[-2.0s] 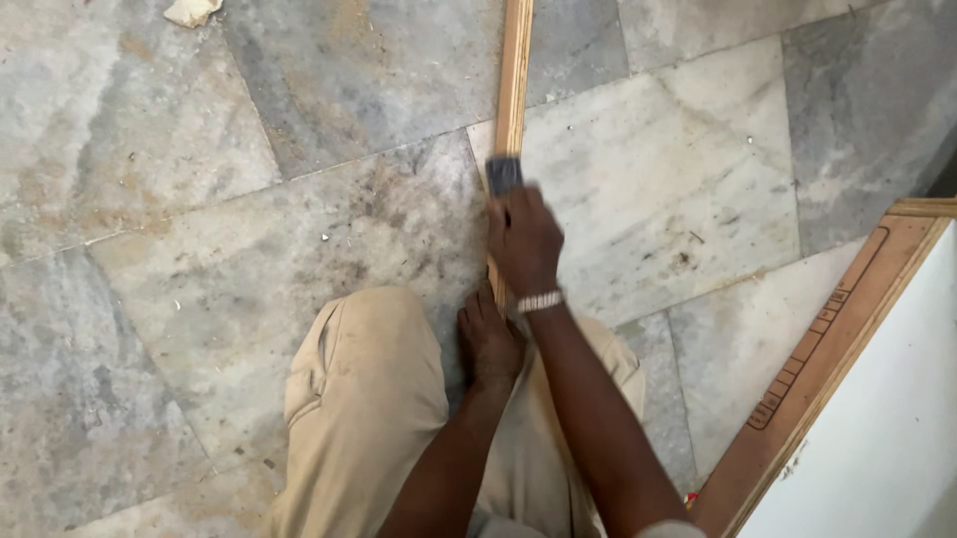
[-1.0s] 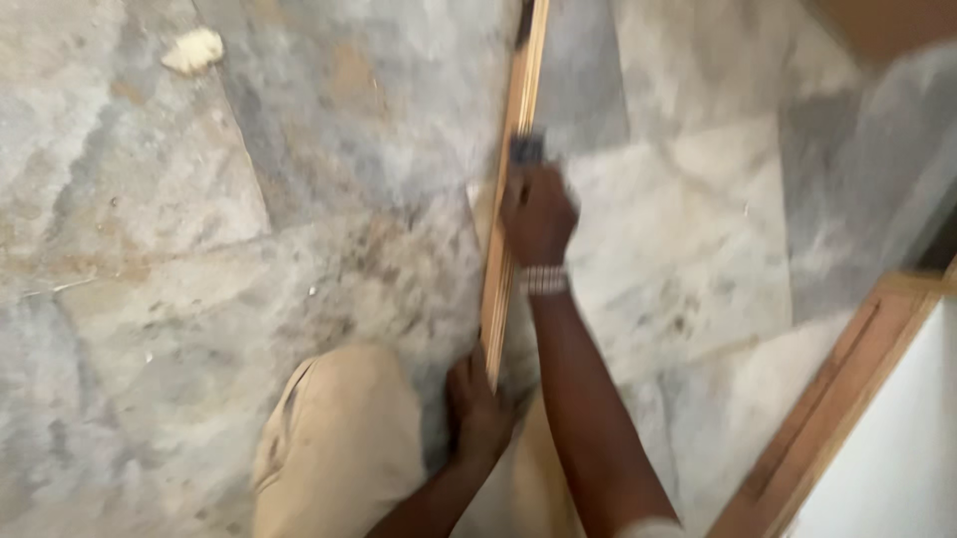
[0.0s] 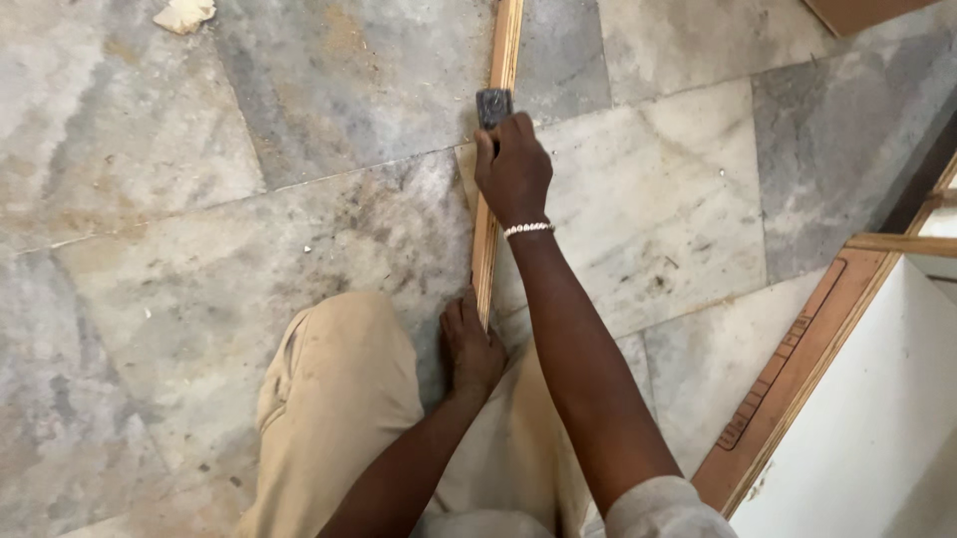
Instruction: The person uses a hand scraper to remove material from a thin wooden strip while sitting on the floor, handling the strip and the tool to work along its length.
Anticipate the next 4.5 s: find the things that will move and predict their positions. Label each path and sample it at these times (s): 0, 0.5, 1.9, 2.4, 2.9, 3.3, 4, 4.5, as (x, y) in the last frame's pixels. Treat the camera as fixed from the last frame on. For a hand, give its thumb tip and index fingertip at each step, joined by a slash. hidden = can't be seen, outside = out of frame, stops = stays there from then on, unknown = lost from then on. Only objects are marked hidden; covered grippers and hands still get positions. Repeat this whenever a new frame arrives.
long thin plywood strip: (486, 217) (507, 121) (506, 127) (507, 171) (516, 143) (506, 148) (498, 145) (498, 52)
small dark metal hand plane (scraper): (498, 124) (499, 184) (515, 175) (534, 86) (530, 111) (528, 132) (528, 56) (513, 32)
left hand: (488, 334)/(469, 291) (502, 307)/(481, 279) (512, 303)/(486, 264) (509, 308)/(486, 265) (508, 311)/(489, 267) (508, 301)/(484, 259) (497, 301)/(477, 263) (493, 287)/(473, 257)
right hand: (480, 131)/(496, 139) (479, 201)/(489, 206) (506, 194)/(516, 196) (524, 98)/(535, 115) outside (517, 140)/(526, 148) (510, 75)/(528, 80) (499, 49)/(511, 47)

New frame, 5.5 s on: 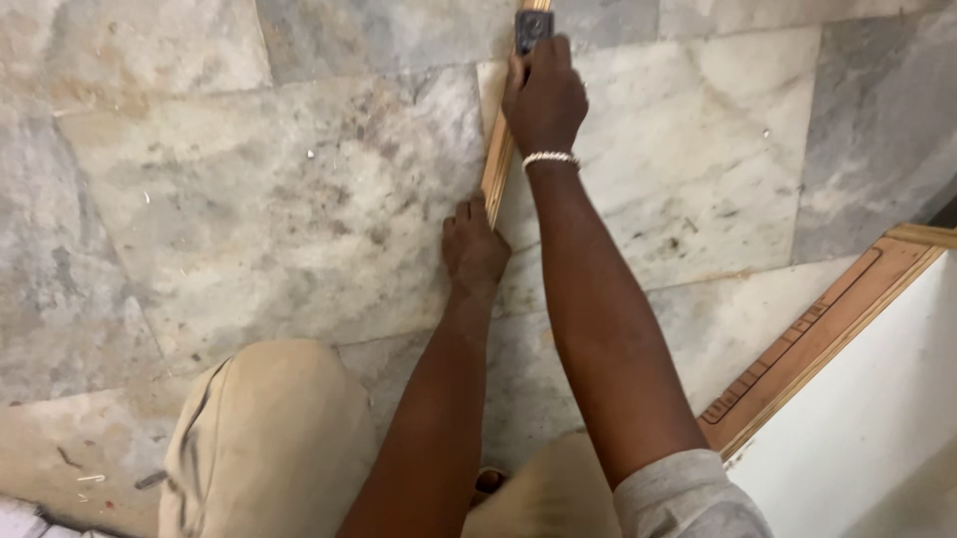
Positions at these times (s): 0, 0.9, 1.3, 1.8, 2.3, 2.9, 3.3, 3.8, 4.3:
long thin plywood strip: (498, 157) (491, 213) (491, 201) (492, 242) (500, 294) (489, 313) (471, 367) (468, 357) (482, 336)
small dark metal hand plane (scraper): (534, 45) (559, 237) (559, 289) (541, 318) (498, 360) (488, 375) (459, 477) (456, 456) (480, 395)
left hand: (493, 230)/(478, 190) (493, 271)/(477, 237) (509, 241)/(478, 201) (496, 284)/(482, 254) (482, 307)/(460, 259) (466, 434)/(460, 363) (472, 430)/(458, 375) (465, 423)/(456, 368) (470, 440)/(468, 369)
right hand: (513, 59)/(530, 66) (587, 219)/(575, 224) (583, 279)/(572, 273) (557, 293)/(561, 303) (482, 373)/(495, 376) (469, 391)/(481, 392) (438, 486)/(451, 484) (439, 471)/(449, 476) (463, 413)/(481, 401)

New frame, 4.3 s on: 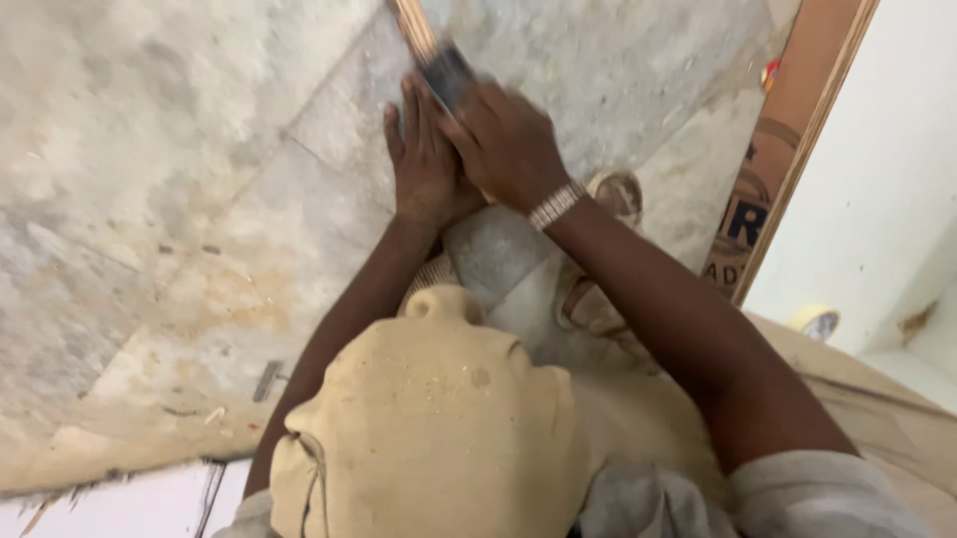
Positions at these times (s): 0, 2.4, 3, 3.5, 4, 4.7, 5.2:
long thin plywood strip: (417, 27) (474, 181) (441, 64) (441, 64) (441, 64) outside outside
small dark metal hand plane (scraper): (455, 85) (409, 60) outside outside outside outside outside
left hand: (503, 175)/(432, 85) (494, 174)/(421, 91) (303, 114)/outside (231, 114)/outside outside (412, 0)/outside outside
right hand: (452, 126)/(464, 95) (418, 100)/(430, 88) (516, 8)/(537, 4) outside outside outside outside

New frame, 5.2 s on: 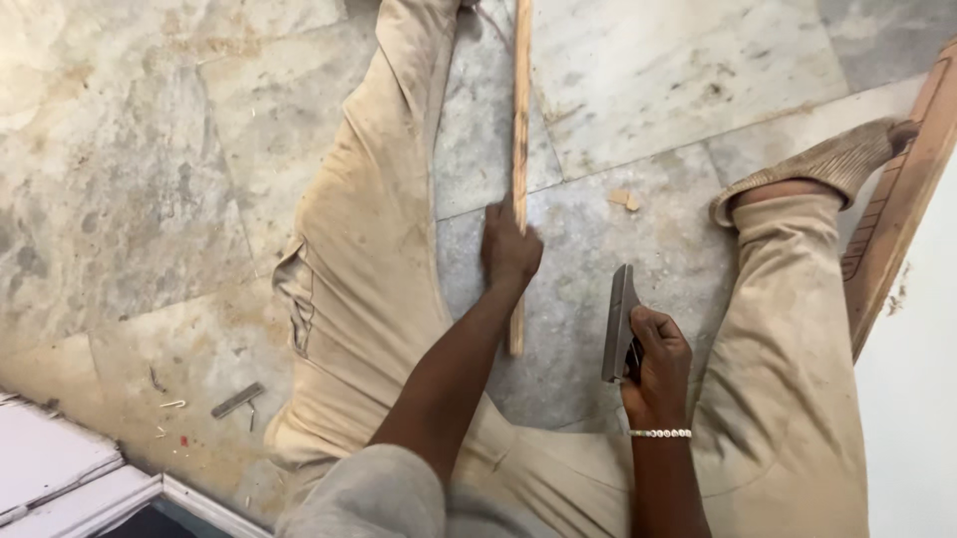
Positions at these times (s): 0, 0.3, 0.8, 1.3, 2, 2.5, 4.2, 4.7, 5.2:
long thin plywood strip: (520, 134) (509, 103) (518, 97) (517, 61) (541, 177) (555, 193) (554, 189) (549, 173) (552, 174)
small dark metal hand plane (scraper): (619, 324) (618, 298) (612, 293) (614, 281) (602, 286) (571, 247) (574, 232) (570, 195) (560, 194)
left hand: (530, 225)/(511, 193) (522, 178)/(503, 150) (533, 162)/(516, 131) (537, 112)/(509, 70) (572, 248)/(524, 182) (574, 229)/(533, 177) (575, 219)/(527, 171) (573, 216)/(528, 167) (570, 203)/(531, 159)
right hand: (639, 311)/(636, 317) (642, 288)/(638, 291) (630, 279)/(627, 283) (630, 268)/(625, 278) (612, 279)/(613, 287) (558, 270)/(573, 266) (566, 246)/(582, 257) (567, 203)/(579, 214) (545, 214)/(560, 218)

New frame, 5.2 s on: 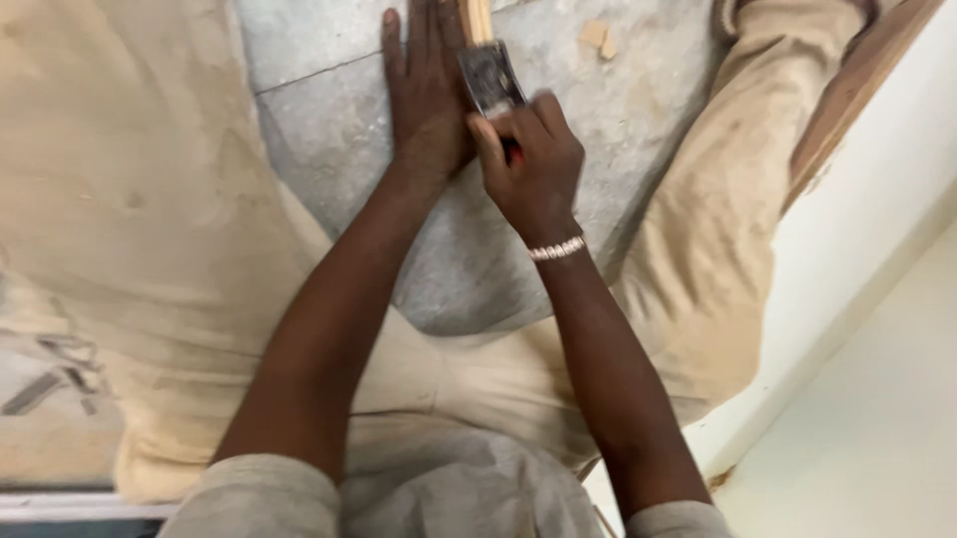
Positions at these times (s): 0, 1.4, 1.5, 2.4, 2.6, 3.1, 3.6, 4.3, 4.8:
long thin plywood strip: (476, 22) outside outside outside outside outside outside outside outside
small dark metal hand plane (scraper): (496, 97) (461, 38) (449, 27) (503, 39) (508, 43) (514, 5) outside outside (491, 13)
left hand: (500, 84)/outside (485, 102)/(449, 20) (483, 93)/(451, 14) (510, 60)/outside (523, 63)/outside (511, 55)/outside (498, 63)/outside (499, 79)/outside (498, 96)/outside
right hand: (471, 126)/(492, 137) (443, 55)/(469, 82) (436, 55)/(453, 67) (490, 81)/(513, 94) (488, 72)/(514, 89) (495, 35)/(522, 59) unknown

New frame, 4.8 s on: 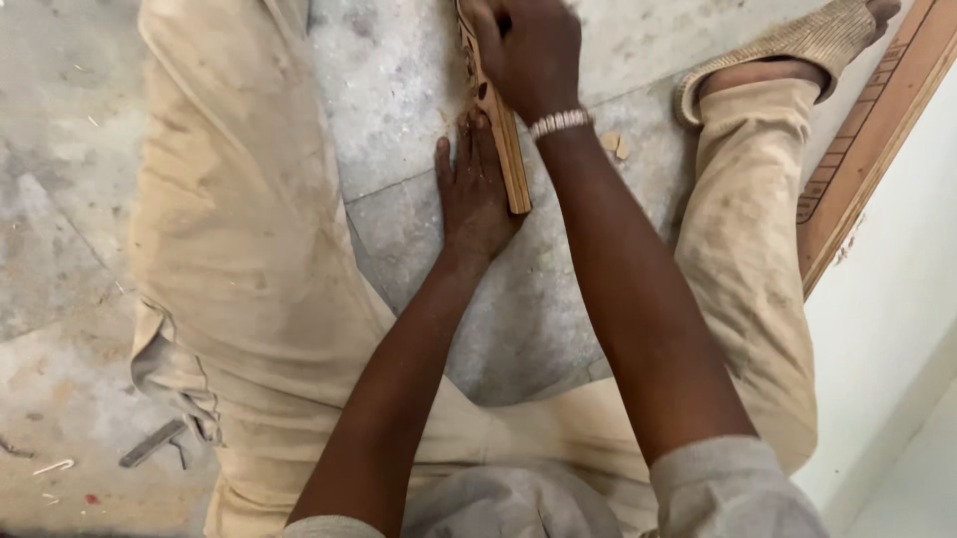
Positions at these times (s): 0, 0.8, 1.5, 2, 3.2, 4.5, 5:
long thin plywood strip: (498, 120) (493, 120) (488, 107) (486, 108) (441, 60) (440, 87) (427, 60)
small dark metal hand plane (scraper): (514, 132) (538, 229) (515, 147) (526, 187) (459, 83) (477, 176) (463, 95)
left hand: (526, 189)/(480, 118) (527, 170)/(466, 111) (520, 174)/(465, 120) (517, 162)/(455, 106) (496, 164)/(442, 107) (480, 147)/(419, 103) (481, 148)/(420, 99)
right hand: (474, 15)/(494, 30) (530, 227)/(542, 232) (508, 169)/(527, 176) (513, 189)/(534, 200) (470, 131)/(494, 142) (460, 189)/(483, 194) (462, 117)/(488, 133)

